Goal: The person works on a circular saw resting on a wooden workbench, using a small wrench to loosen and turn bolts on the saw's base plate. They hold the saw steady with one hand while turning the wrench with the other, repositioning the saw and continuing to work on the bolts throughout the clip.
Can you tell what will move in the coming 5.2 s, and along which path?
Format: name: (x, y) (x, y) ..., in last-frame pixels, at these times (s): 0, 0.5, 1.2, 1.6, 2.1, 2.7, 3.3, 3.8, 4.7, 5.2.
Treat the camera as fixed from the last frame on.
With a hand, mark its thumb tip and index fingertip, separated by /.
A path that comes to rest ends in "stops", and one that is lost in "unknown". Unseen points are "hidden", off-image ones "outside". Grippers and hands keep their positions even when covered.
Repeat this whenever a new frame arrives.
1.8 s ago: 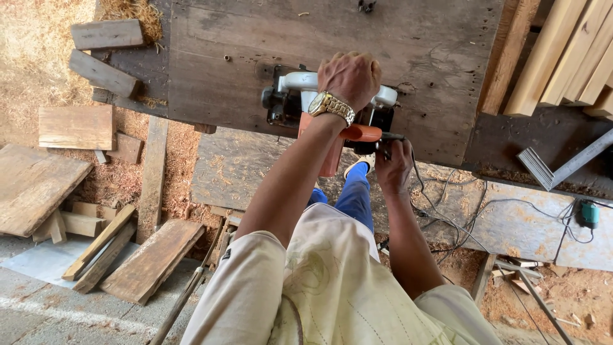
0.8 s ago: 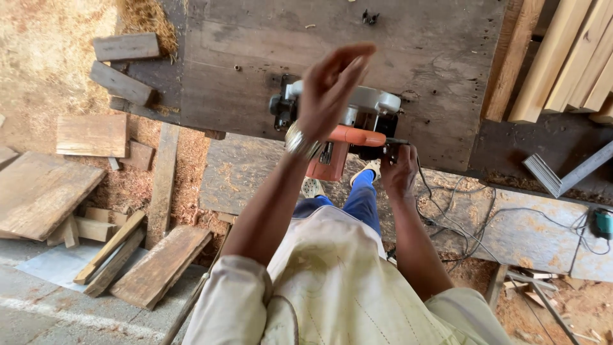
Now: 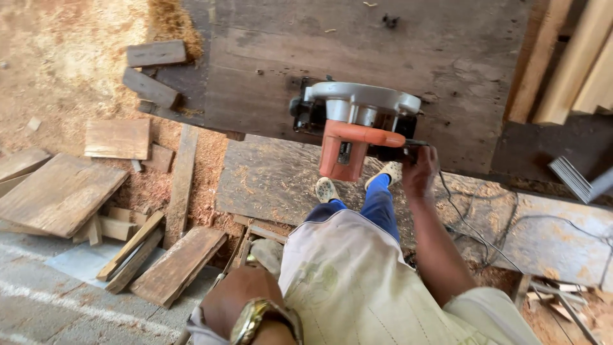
small metal wrench: hidden hidden hidden hidden hidden (417, 162) (414, 159) (412, 158) (406, 169) (412, 161)
left hand: (337, 222)/(332, 203) (382, 129)/(381, 118) (390, 68)/(380, 72) (386, 66)/(376, 73) stops
right hand: (408, 152)/(411, 147) (403, 148)/(408, 145) (400, 145)/(409, 148) (401, 146)/(410, 152) (403, 152)/(410, 154) (418, 166)/(420, 161) (418, 163)/(417, 158) (413, 161)/(413, 156) (407, 174)/(406, 171) (415, 164)/(413, 160)

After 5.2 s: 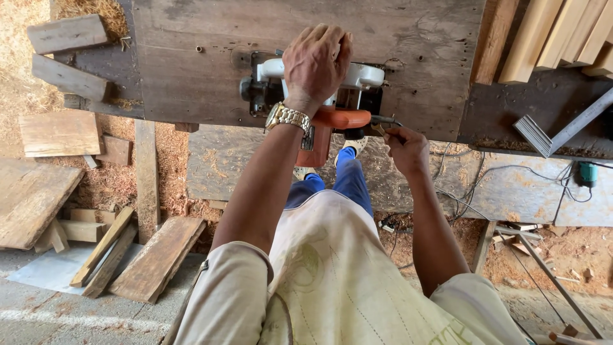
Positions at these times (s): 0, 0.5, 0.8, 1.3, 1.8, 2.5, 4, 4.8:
small metal wrench: (387, 133) (380, 140) (369, 148) (371, 141) (427, 103) (396, 73) (401, 64) (400, 62)
right hand: (389, 136)/(387, 133) (379, 140)/(377, 139) (371, 144)/(373, 142) (371, 144)/(372, 142) (420, 105)/(426, 102) (396, 74)/(392, 68) (399, 69)/(392, 60) (397, 71)/(393, 61)

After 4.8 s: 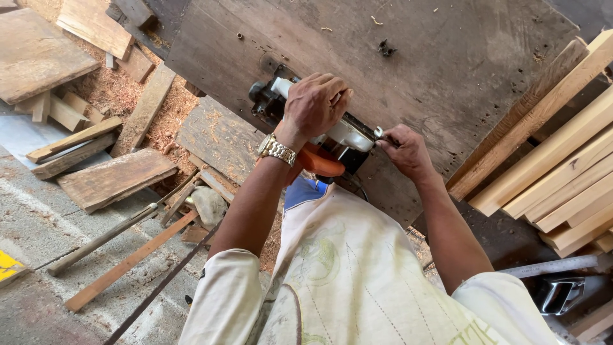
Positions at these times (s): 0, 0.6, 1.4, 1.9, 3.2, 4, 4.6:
right hand: (381, 144)/(382, 135) (392, 142)/(388, 138) (397, 142)/(387, 137) (399, 142)/(390, 138) (381, 144)/(383, 138) (393, 134)/(391, 133) (388, 126)/(384, 124)

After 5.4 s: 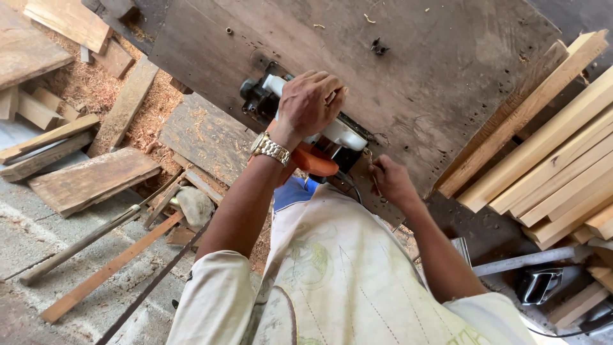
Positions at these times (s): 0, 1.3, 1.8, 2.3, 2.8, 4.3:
small metal wrench: (372, 168) (382, 126) (387, 129) (392, 132) (385, 127) (383, 135)
right hand: (372, 166)/(376, 170) (385, 126)/(386, 125) (389, 127)/(394, 126) (394, 134)/(397, 134) (388, 126)/(391, 127) (390, 134)/(391, 133)

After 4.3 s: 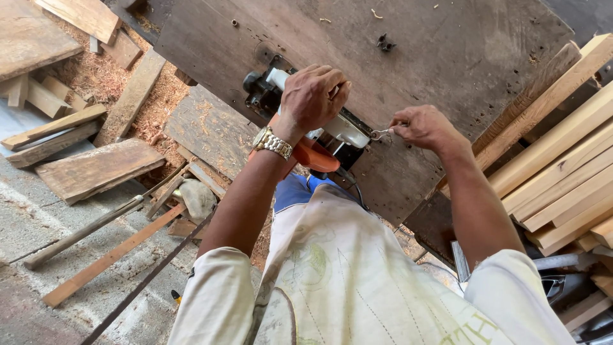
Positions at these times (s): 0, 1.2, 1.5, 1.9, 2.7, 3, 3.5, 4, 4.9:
small metal wrench: (387, 131) (390, 128) (389, 133) (380, 155) (376, 137) (376, 141) (382, 142) (383, 139) (391, 131)
right hand: (394, 131)/(395, 130) (389, 127)/(396, 131) (392, 131)/(397, 131) (381, 154)/(386, 158) (374, 141)/(375, 131) (371, 141)/(377, 137) (379, 142)/(382, 137) (381, 142)/(382, 134) (397, 133)/(391, 133)

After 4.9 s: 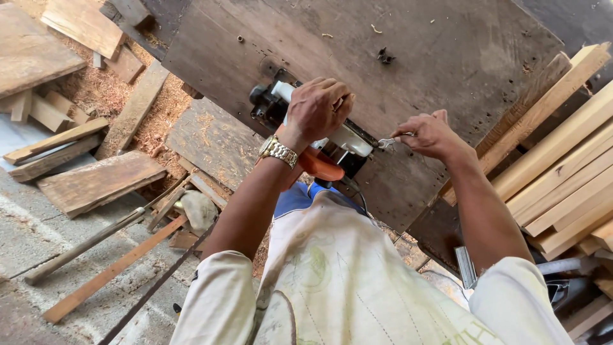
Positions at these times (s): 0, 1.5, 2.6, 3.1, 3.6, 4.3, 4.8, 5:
small metal wrench: (396, 138) (383, 158) (391, 146) (389, 156) (388, 159) (391, 142) (392, 149) (391, 152)
right hand: (401, 140)/(396, 140) (381, 159)/(388, 164) (391, 147)/(398, 147) (390, 156)/(394, 157) (388, 162)/(391, 161) (395, 144)/(397, 143) (393, 151)/(396, 150) (392, 152)/(397, 152)

